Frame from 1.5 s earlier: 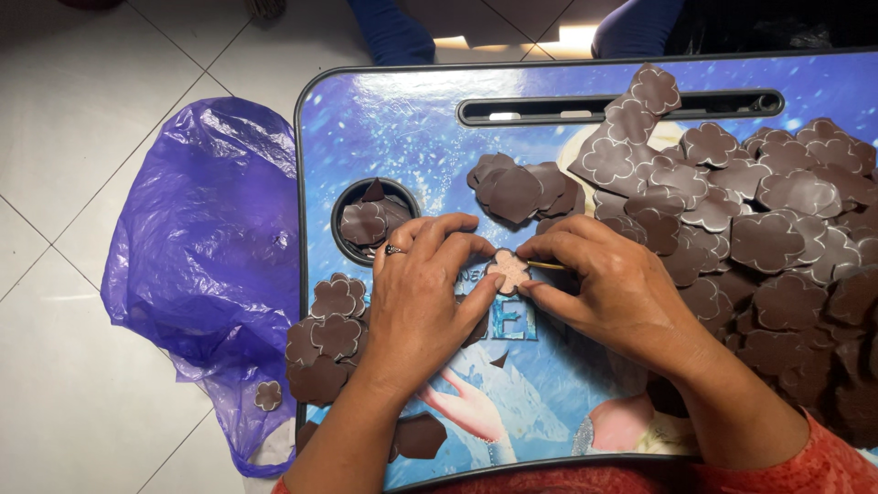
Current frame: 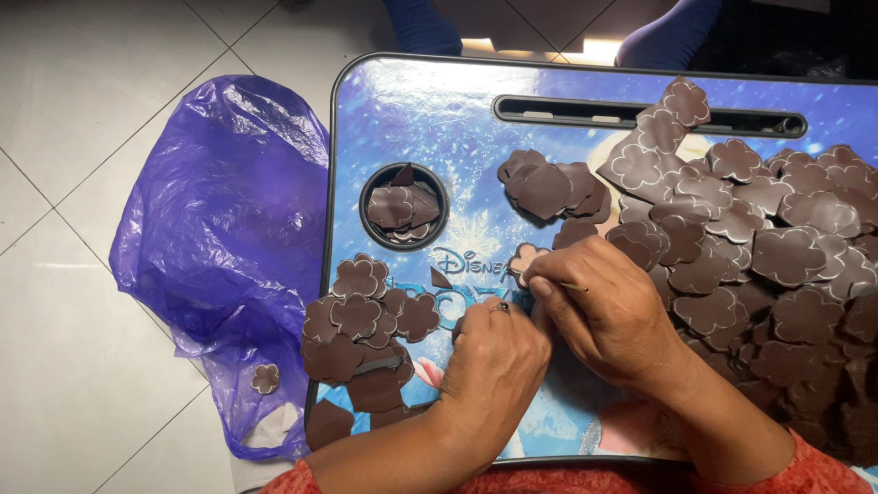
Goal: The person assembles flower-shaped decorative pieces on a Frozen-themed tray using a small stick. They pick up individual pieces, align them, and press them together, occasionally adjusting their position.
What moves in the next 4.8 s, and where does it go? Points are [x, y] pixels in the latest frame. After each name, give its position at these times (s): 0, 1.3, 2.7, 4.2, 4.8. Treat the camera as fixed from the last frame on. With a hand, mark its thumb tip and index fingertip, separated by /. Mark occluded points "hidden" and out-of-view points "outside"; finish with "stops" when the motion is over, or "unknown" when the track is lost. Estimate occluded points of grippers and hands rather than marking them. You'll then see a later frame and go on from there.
thin yellow stick: [571, 285] [584, 256] [597, 270] [589, 294] [578, 303]
left hand: [513, 336]/[499, 348] [519, 332]/[514, 323] [539, 329]/[536, 263] [508, 276]/[528, 268] [514, 280]/[522, 274]
right hand: [536, 284]/[537, 273] [548, 252]/[550, 247] [568, 269]/[574, 265] [548, 288]/[546, 281] [542, 299]/[546, 293]

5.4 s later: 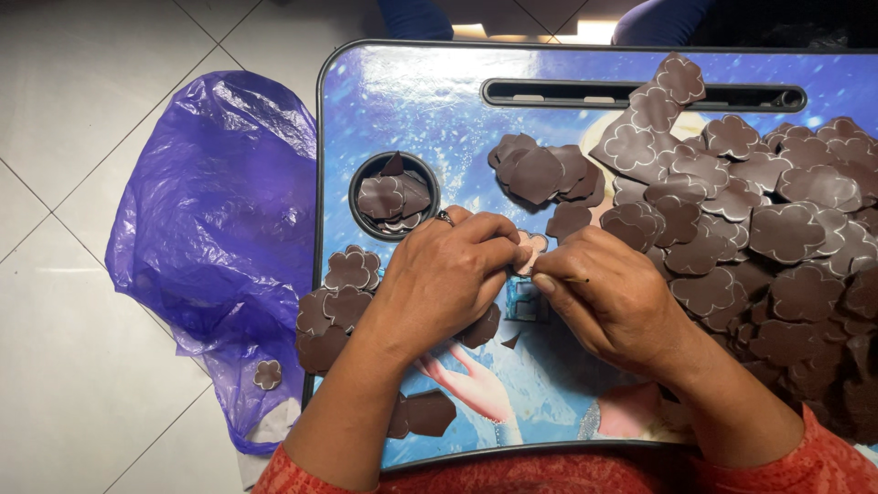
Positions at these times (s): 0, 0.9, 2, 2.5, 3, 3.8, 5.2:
thin yellow stick: [572, 280] [640, 247] [679, 252] hidden hidden [537, 402] [541, 401]
brown piece with flower outline: [530, 252] [524, 257] hidden hidden hidden hidden [523, 217]
left hand: [510, 267]/[515, 257] [532, 259]/[516, 230] [506, 249]/[494, 170] [467, 339]/[464, 284] [480, 352]/[469, 312] [542, 220]/[557, 147] [547, 300]/[540, 282]
right hand: [536, 280]/[538, 272] [625, 238]/[609, 246] [696, 263]/[701, 227] unknown

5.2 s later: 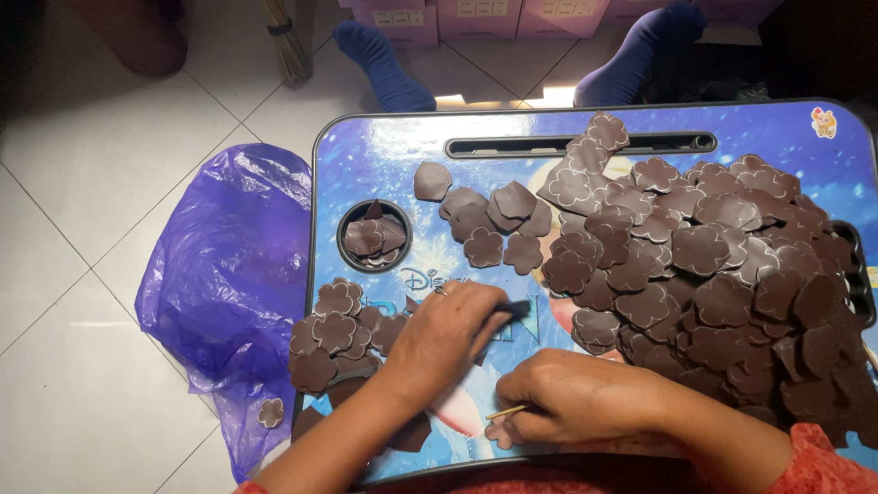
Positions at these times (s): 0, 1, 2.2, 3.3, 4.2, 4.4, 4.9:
thin yellow stick: [506, 412] [574, 271] [540, 297] [550, 281] [528, 304] stops
beige flower template: hidden [543, 285] [513, 315] [522, 311] [510, 330] stops
left hand: [506, 318]/[499, 303] [509, 337]/[494, 293] [489, 337]/[494, 294] [481, 327]/[487, 311] [479, 324]/[477, 313] [478, 323]/[479, 313] [493, 332]/[480, 315]
right hand: [499, 440]/[530, 423] [566, 289]/[570, 288] [529, 315]/[541, 315] [530, 309]/[542, 311] [520, 324]/[537, 316] stops

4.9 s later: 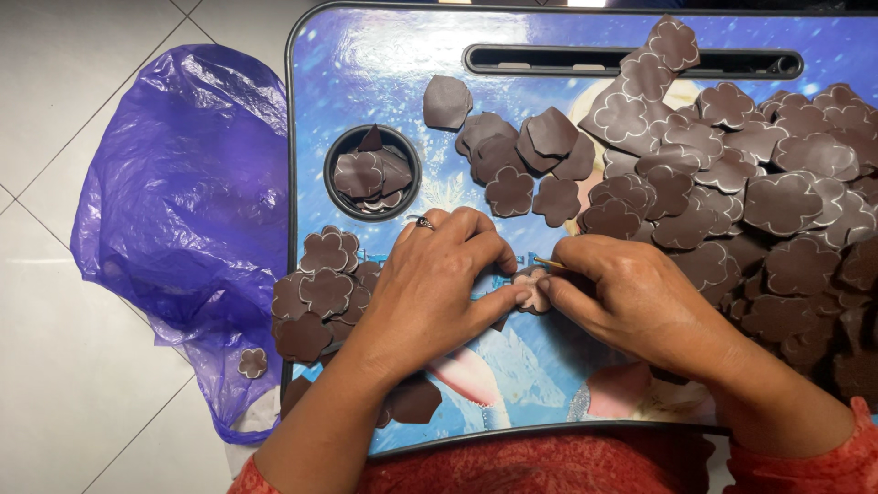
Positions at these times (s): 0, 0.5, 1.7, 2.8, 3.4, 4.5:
thin yellow stick: [551, 263] [575, 260] [562, 267] [563, 260] [563, 262] [626, 241]
left hand: [518, 293]/[503, 271] [518, 296]/[504, 273] [515, 304]/[506, 271] [510, 287]/[501, 271] [508, 287]/[501, 268] [526, 362]/[526, 299]
right hand: [548, 286]/[565, 276] [569, 292]/[566, 266] [558, 304]/[553, 276] [559, 307]/[559, 275] [557, 307]/[558, 277] [607, 254]/[583, 257]

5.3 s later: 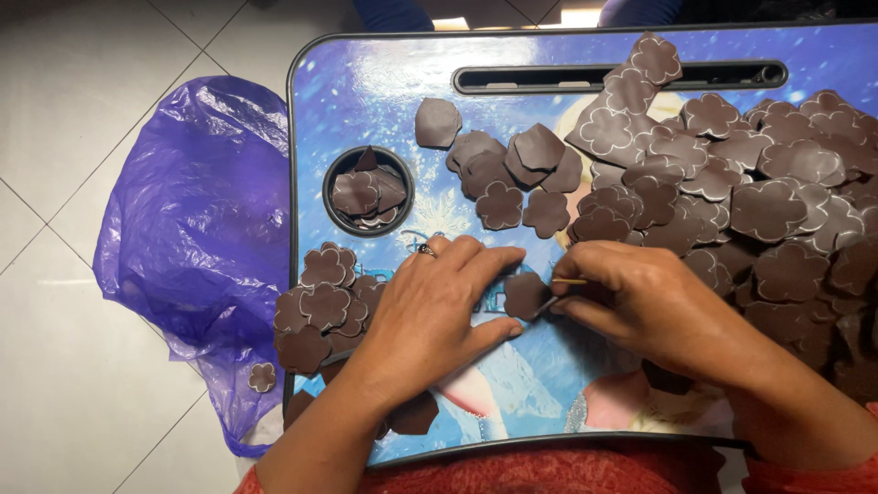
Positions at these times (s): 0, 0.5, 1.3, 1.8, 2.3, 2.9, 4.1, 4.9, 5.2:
thin yellow stick: [569, 281] [635, 236] [563, 263] [551, 274] [546, 272] [584, 247] [571, 276] stops
beige flower template: [546, 305] [570, 266] [536, 300] stops
left hand: [518, 336]/[519, 253] [533, 335]/[545, 265] [515, 327]/[511, 276] [506, 315]/[494, 285] [508, 315]/[496, 285] [515, 311]/[499, 284] [515, 324]/[508, 282] stops
right hand: [561, 304]/[561, 275] [599, 266]/[590, 246] [548, 284]/[540, 273] [541, 290]/[533, 272] [538, 290]/[529, 271] [564, 285]/[554, 260] [558, 308]/[553, 279] stops

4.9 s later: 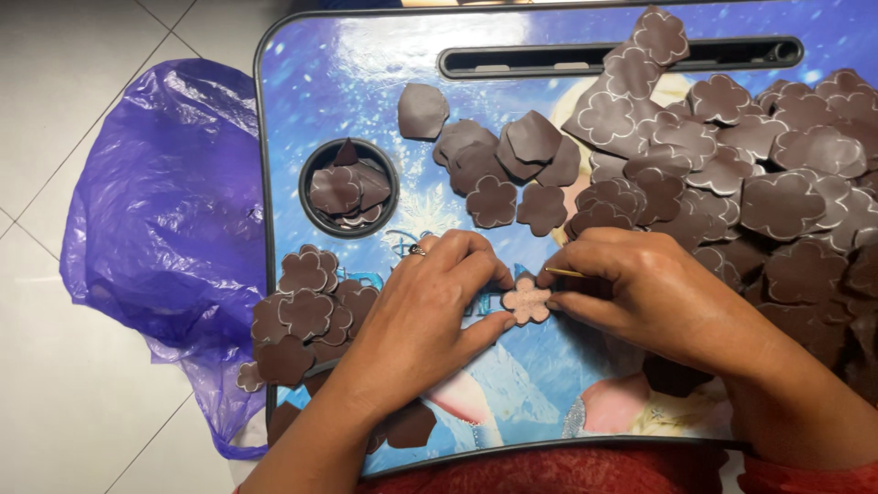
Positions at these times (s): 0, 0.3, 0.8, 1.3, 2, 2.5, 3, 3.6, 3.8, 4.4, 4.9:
thin yellow stick: [565, 272] [564, 272] [562, 272] [573, 272] [561, 276] [566, 276] [588, 321] [577, 329] [579, 322] [585, 296] [599, 283]
left hand: [509, 324]/[502, 284] [508, 323]/[498, 286] [510, 324]/[523, 289] [514, 322]/[524, 295] [511, 323]/[524, 290] [503, 336]/[524, 299] [547, 402]/[502, 375] [520, 378]/[506, 375] [524, 373]/[513, 362] [551, 387]/[518, 334] [555, 385]/[515, 331]
right hand: [556, 303]/[545, 274] [558, 305]/[549, 276] [556, 306]/[551, 279] [568, 302]/[563, 271] [556, 301]/[550, 276] [561, 298]/[558, 275] [549, 324]/[547, 312] [534, 332]/[534, 315] [538, 328]/[538, 313] [542, 302]/[539, 292] [554, 286]/[557, 279]

